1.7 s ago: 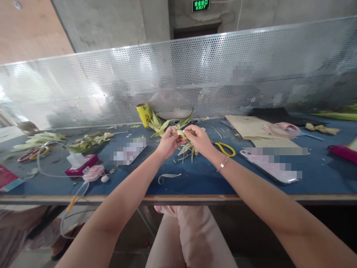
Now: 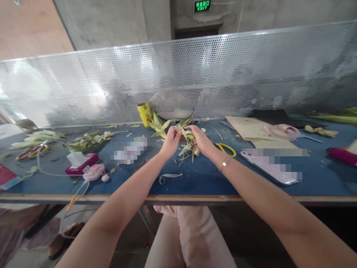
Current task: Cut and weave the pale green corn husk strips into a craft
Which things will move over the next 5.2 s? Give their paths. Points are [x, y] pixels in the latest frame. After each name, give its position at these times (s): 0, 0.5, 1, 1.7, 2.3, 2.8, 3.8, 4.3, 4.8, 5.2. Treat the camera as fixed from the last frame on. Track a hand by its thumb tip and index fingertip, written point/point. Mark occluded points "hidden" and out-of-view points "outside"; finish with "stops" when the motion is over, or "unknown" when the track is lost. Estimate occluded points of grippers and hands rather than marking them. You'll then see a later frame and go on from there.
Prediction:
right hand: [192, 126]/[183, 130] [194, 131]/[188, 118] [191, 135]/[186, 114] [193, 136]/[186, 115] [202, 131]/[201, 110] unknown

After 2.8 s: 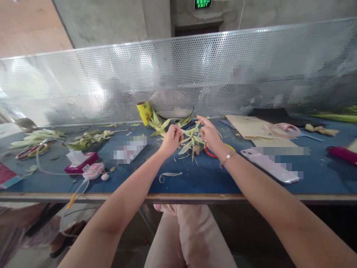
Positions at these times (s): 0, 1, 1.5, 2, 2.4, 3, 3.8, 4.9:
pale green woven corn husk strips: [189, 133] [188, 135] [187, 134] [187, 134] [186, 132] [188, 133] [180, 129] [179, 132]
left hand: [181, 131]/[179, 133] [185, 133]/[182, 135] [183, 136]/[181, 136] [184, 138]/[179, 136] [180, 133]/[175, 134] [180, 139]/[184, 136] [179, 129]/[180, 135] [180, 131]/[179, 135]

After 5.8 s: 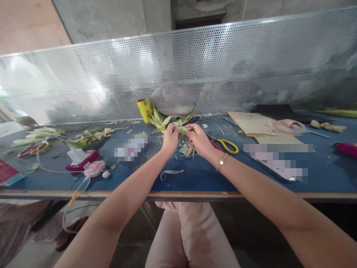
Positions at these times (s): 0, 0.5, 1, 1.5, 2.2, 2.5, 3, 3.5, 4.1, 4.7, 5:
left hand: [178, 126]/[176, 132] [182, 128]/[182, 133] [173, 125]/[173, 128] [174, 121]/[173, 126] [175, 122]/[173, 127] [170, 123]/[169, 127] [175, 121]/[173, 126] unknown
right hand: [183, 129]/[185, 128] [190, 124]/[191, 123] [185, 126]/[185, 126] [187, 125]/[188, 124] [189, 123]/[191, 121] [186, 126]/[187, 124] [192, 122]/[193, 121] [190, 124]/[190, 121] [184, 127]/[185, 126] [192, 126]/[191, 125] [187, 131]/[184, 130]

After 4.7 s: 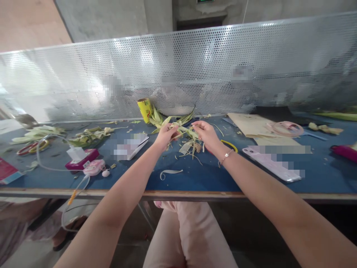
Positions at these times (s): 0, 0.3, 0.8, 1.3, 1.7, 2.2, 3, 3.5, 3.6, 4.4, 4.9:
left hand: [179, 124]/[176, 129] [182, 127]/[179, 131] [183, 127]/[180, 131] [183, 127]/[179, 131] [179, 126]/[178, 127] [180, 124]/[181, 128] [165, 116]/[169, 121] [170, 123]/[170, 118] [173, 125]/[172, 119] [182, 128]/[180, 125] [187, 132]/[182, 131]
right hand: [192, 126]/[191, 126] [186, 131]/[184, 131] [185, 132]/[185, 129] [183, 135]/[181, 127] [183, 135]/[178, 126] [186, 136]/[185, 125] [197, 134]/[192, 122] [190, 130]/[188, 125] [188, 130]/[187, 125] [186, 131]/[189, 124] [187, 131]/[184, 125]

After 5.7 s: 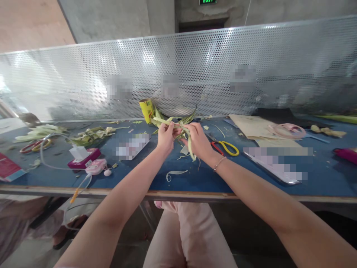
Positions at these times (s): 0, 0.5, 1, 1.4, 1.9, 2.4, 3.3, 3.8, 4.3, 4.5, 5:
pale green woven corn husk strips: [179, 129] [184, 130] [185, 132] [186, 136] [183, 144] [187, 137] [191, 142] [190, 143] [186, 144] [185, 136] [181, 139]
left hand: [175, 121]/[173, 123] [177, 120]/[181, 116] [187, 127]/[183, 129] [186, 130]/[181, 133] [185, 137]/[184, 136] [188, 139]/[187, 139] [191, 146]/[191, 147] [190, 146]/[189, 148] [186, 139]/[183, 142] [180, 126]/[176, 133] [177, 130]/[172, 136]
right hand: [183, 138]/[180, 129] [190, 131]/[190, 130] [188, 134]/[188, 134] [185, 136]/[183, 139] [183, 142]/[179, 146] [188, 133]/[184, 134] [189, 136]/[189, 139] [186, 141]/[187, 143] [188, 143]/[187, 140] [189, 140]/[188, 136] [190, 140]/[187, 142]

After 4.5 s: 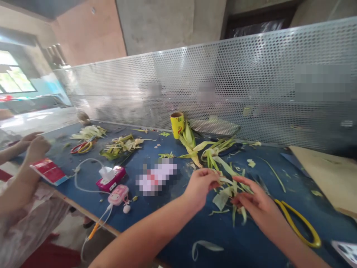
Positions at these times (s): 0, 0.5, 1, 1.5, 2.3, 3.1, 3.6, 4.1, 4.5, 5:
pale green woven corn husk strips: [230, 188] [222, 187] [226, 188] [224, 186] [231, 192] [224, 190] [230, 196] [231, 201] [217, 196] [209, 179]
left hand: [226, 176]/[217, 180] [220, 180]/[210, 182] [221, 182]/[212, 184] [224, 183]/[215, 182] [227, 199]/[224, 192] [227, 187]/[223, 193] [229, 199]/[232, 209] [234, 202]/[223, 208] [219, 192]/[219, 198] [205, 180]/[211, 179]
right hand: [234, 193]/[232, 180] [235, 190]/[229, 189] [245, 192]/[237, 185] [233, 193]/[228, 195] [236, 194]/[226, 185] [231, 190]/[227, 192] [234, 180]/[225, 181] unknown

